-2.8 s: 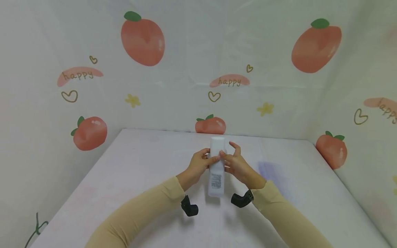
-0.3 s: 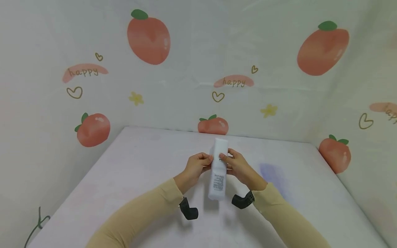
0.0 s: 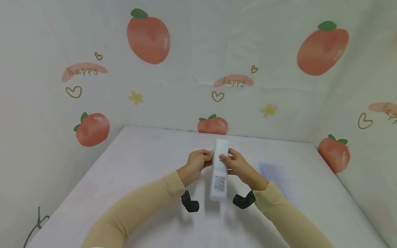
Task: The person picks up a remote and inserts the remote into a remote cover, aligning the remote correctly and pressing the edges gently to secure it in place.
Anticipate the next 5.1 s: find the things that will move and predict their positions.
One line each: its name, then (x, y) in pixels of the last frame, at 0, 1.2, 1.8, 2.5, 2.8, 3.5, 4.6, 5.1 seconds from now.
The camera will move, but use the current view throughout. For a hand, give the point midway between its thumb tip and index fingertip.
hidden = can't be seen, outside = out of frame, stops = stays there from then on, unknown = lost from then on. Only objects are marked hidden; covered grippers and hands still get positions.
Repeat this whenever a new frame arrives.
left hand: (213, 154) (217, 157) (215, 153) (219, 158) (219, 160) (217, 155) (209, 151) (212, 150)

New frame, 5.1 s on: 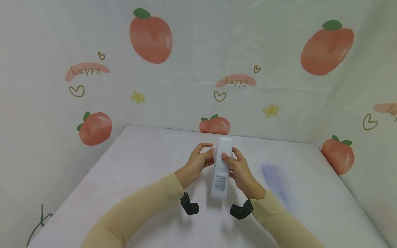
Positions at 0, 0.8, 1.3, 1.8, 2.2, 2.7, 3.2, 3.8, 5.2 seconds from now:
white remote in translucent cover: (222, 168) (216, 167) (219, 171) (216, 162) (220, 167) (222, 168) (218, 168) (221, 164) (218, 169)
left hand: (214, 150) (217, 155) (220, 159) (215, 152) (213, 156) (215, 159) (210, 152) (219, 151) (218, 154)

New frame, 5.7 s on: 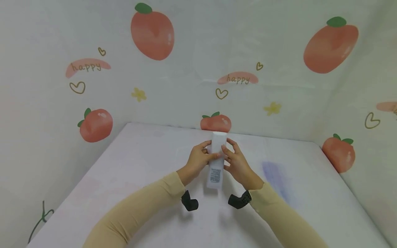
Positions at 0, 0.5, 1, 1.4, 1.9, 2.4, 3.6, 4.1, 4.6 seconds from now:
white remote in translucent cover: (217, 161) (221, 170) stops
left hand: (216, 149) (213, 147) (215, 155) (212, 157) (216, 149) (213, 154) (212, 140) (216, 141) (217, 146)
right hand: (222, 143) (223, 152) (222, 152) (219, 152) (224, 150) (223, 152) (220, 144) (224, 145) (223, 146)

